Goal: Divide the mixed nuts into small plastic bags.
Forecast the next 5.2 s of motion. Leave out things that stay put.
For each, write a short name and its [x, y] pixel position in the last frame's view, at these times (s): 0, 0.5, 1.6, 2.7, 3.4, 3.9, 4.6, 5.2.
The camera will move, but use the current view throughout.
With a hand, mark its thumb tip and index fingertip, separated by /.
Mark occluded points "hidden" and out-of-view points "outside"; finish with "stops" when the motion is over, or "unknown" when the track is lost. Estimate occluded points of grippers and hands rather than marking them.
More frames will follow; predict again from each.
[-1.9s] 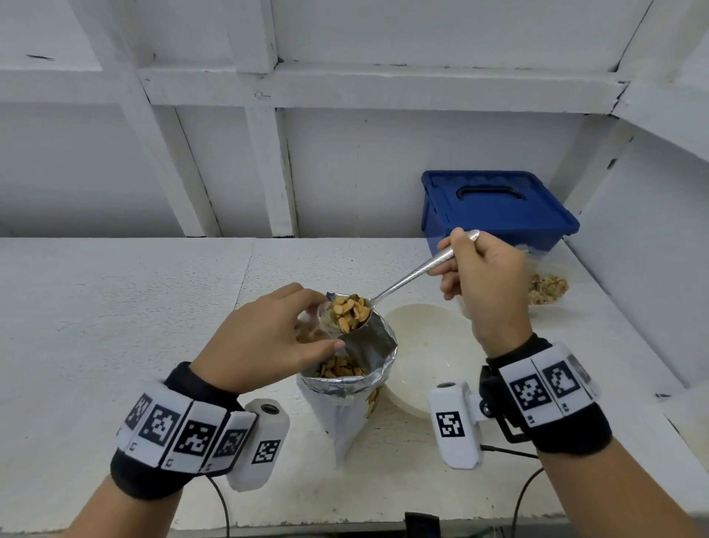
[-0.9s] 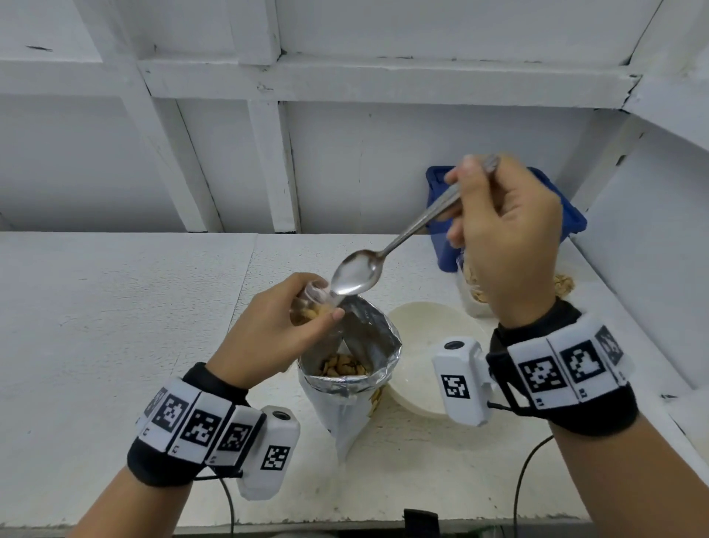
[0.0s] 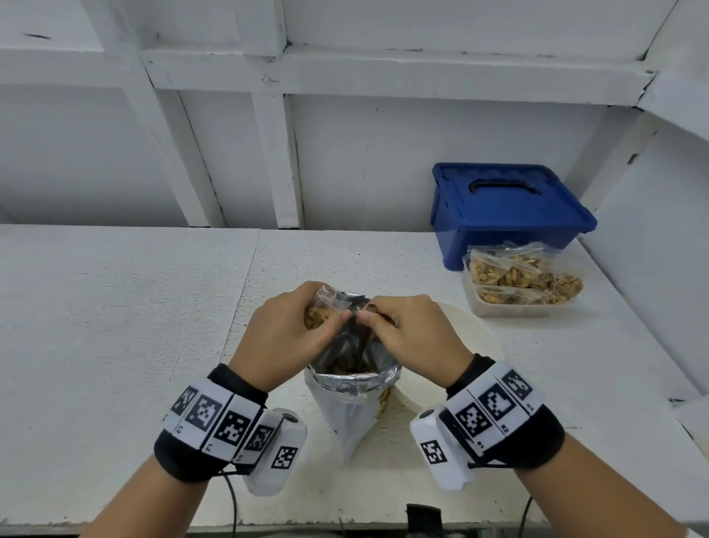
metal spoon: [364, 338] [376, 331] [428, 275] [421, 298] [376, 348] stops
small clear plastic bag: [322, 310] [321, 311] [321, 330] [306, 303] [352, 272] [361, 303] [584, 264] [552, 260]
left hand: [351, 314]/[338, 298] [354, 313]/[337, 296] [361, 346]/[342, 290] [330, 292]/[321, 277] [371, 272]/[350, 236] [355, 270]/[356, 269] [276, 340]/[266, 322] [276, 349]/[263, 330]
right hand: [357, 308]/[363, 323] [383, 282]/[376, 304] [503, 215]/[477, 236] [467, 249]/[454, 257] [340, 304]/[353, 290] [373, 276]/[365, 272] [598, 266]/[583, 265] [543, 279]/[561, 268]

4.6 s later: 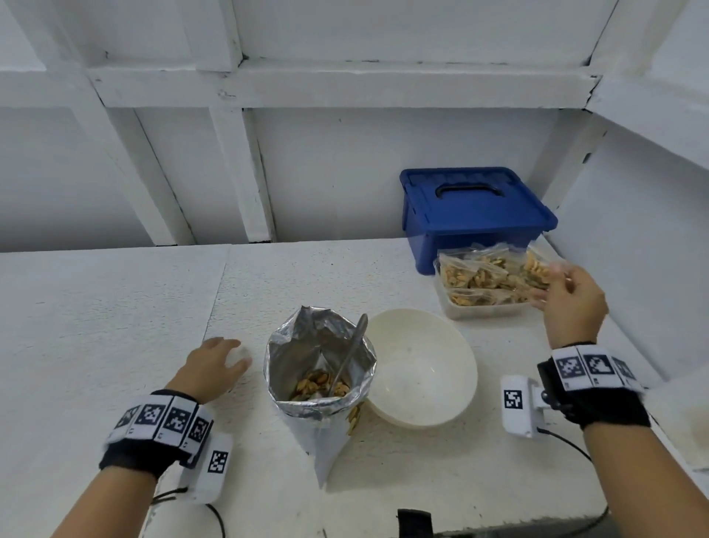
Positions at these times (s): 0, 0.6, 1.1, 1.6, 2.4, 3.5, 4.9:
small clear plastic bag: [543, 264] [516, 261] [512, 257] stops
small clear plastic bag: hidden hidden hidden hidden [409, 298] [319, 285] [279, 311]
left hand: [248, 359]/[237, 341] [249, 368]/[236, 349] [256, 368]/[235, 338] [253, 369]/[235, 343] [256, 316]/[251, 300] [345, 325]/[315, 248] [299, 328]/[288, 284]
right hand: [557, 265]/[544, 264] [510, 279]/[526, 267] [512, 275]/[521, 269] [403, 377]/[404, 352] [425, 295]/[416, 293] [329, 284]/[326, 290] [341, 327]/[334, 319]

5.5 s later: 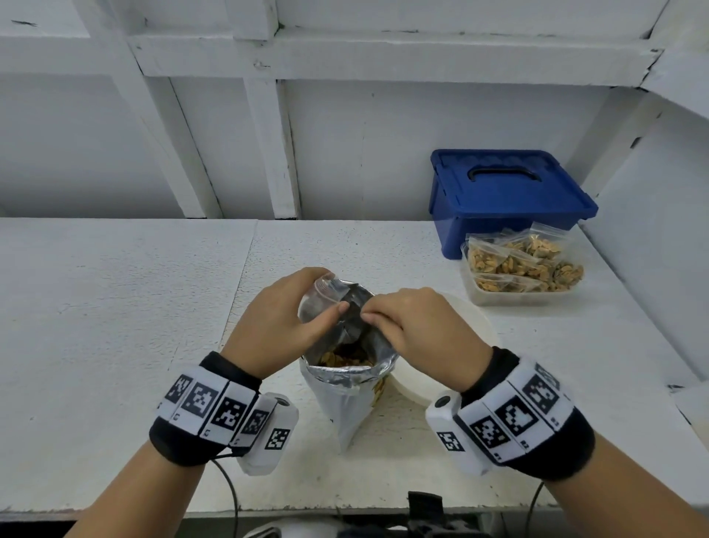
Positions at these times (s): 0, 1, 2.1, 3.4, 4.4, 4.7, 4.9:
metal spoon: [363, 335] [397, 305] [390, 257] [371, 328] [423, 289] [420, 273] [402, 264]
small clear plastic bag: [322, 298] [309, 296] [330, 309] [317, 298] [310, 309] [322, 315] [334, 310]
left hand: [347, 306]/[335, 276] [333, 319]/[320, 270] [366, 333]/[350, 281] [352, 307]/[322, 270] [331, 341]/[325, 279] [353, 345]/[340, 282] [355, 338]/[342, 281]
right hand: [360, 310]/[355, 314] [448, 243]/[432, 264] [427, 196]/[411, 202] [374, 290]/[366, 310] [497, 227]/[474, 247] [500, 208]/[474, 229] [470, 192]/[443, 214]

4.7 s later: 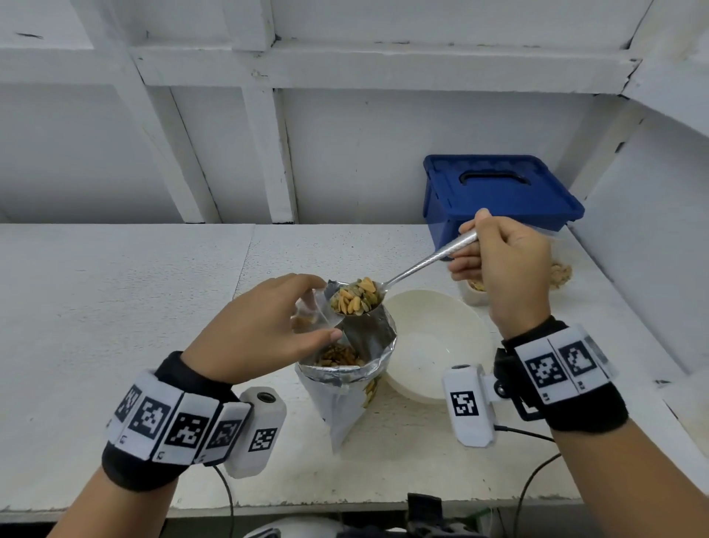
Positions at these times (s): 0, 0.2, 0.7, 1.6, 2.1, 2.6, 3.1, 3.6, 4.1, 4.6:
metal spoon: [411, 271] [393, 261] [401, 238] [361, 333] [378, 318] [412, 288] [407, 267] [385, 254] [431, 226] [450, 335]
small clear plastic bag: [317, 311] [329, 305] [293, 292] [313, 297] [303, 294] [292, 313] [313, 312] [323, 304] [300, 304] [299, 292]
left hand: [347, 338]/[335, 280] [349, 331]/[336, 279] [323, 295]/[302, 263] [336, 305]/[313, 273] [331, 296]/[305, 265] [321, 332]/[316, 274] [348, 333]/[338, 277] [353, 324]/[339, 273] [335, 307]/[318, 273] [322, 288]/[314, 264]
right hand: [486, 208]/[462, 228] [456, 192]/[431, 214] [477, 166]/[447, 177] [355, 296]/[352, 313] [415, 249]/[401, 272] [476, 228]/[454, 248] [477, 204]/[452, 226] [444, 177]/[421, 202] [544, 146]/[505, 158] [503, 295]/[496, 300]

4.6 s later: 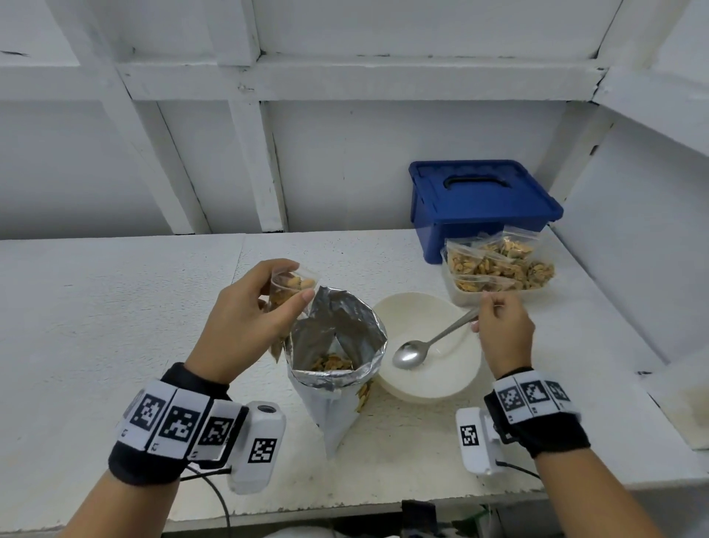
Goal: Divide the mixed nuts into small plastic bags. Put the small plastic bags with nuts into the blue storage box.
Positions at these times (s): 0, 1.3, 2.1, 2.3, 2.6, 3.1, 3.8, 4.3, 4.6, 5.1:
white foil mixed nuts pouch: [335, 373] [335, 373] [335, 373] [335, 373] [335, 373] [335, 373] [327, 352] [329, 307] [333, 302] [330, 301]
metal spoon: [440, 335] [426, 346] stops
small clear plastic bag: [289, 297] [336, 288] [521, 249] [516, 250] [510, 249] [500, 250] stops
left hand: [312, 292]/[304, 269] [328, 256]/[332, 263] [263, 357]/[247, 322] [263, 367]/[247, 326] [264, 365]/[248, 324] [266, 363]/[249, 324] [267, 322]/[264, 310] [308, 294]/[303, 282] [310, 290]/[310, 295] [312, 292]/[314, 298]
right hand: [488, 294]/[482, 300] [349, 264]/[340, 257] [539, 248]/[532, 246] [512, 250]/[514, 247] [496, 252]/[514, 244] [499, 236]/[514, 215] [349, 323]/[358, 321] [351, 270]/[368, 287] [347, 265]/[357, 256] [326, 276]/[337, 261]

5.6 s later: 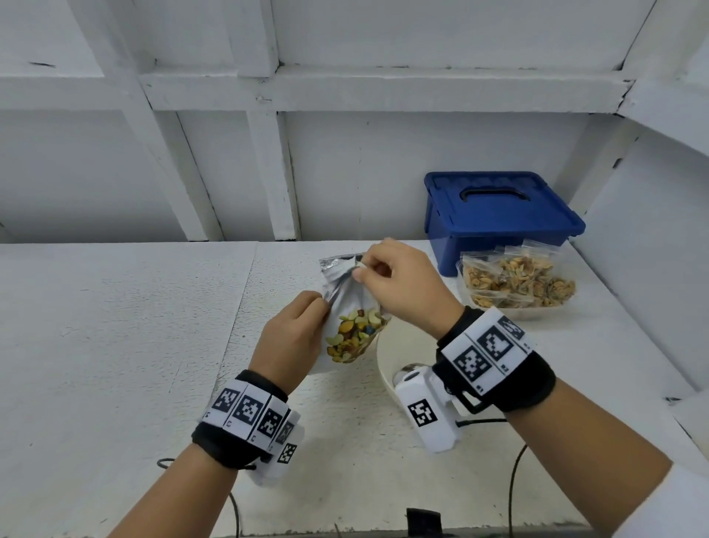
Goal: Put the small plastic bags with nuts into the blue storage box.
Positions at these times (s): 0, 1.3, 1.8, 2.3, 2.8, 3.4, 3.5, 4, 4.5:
white foil mixed nuts pouch: [350, 314] [332, 292] [337, 299] [315, 296] [314, 303] [334, 291] [336, 293] [334, 289] [338, 295]
left hand: [322, 312]/[322, 318] [286, 235]/[286, 211] [322, 258]/[322, 255] [284, 202]/[294, 210] [325, 219]/[325, 225] [276, 259]/[275, 243] [261, 258]/[265, 238] [248, 226]/[255, 228] [284, 259]/[285, 245]
right hand: [355, 267]/[363, 278] [366, 270]/[363, 282] [353, 277]/[348, 287] [342, 297]/[340, 309] [335, 264]/[330, 263] [387, 258]/[375, 256] [391, 263]/[378, 257] [398, 261]/[384, 254] [399, 259]/[387, 255]

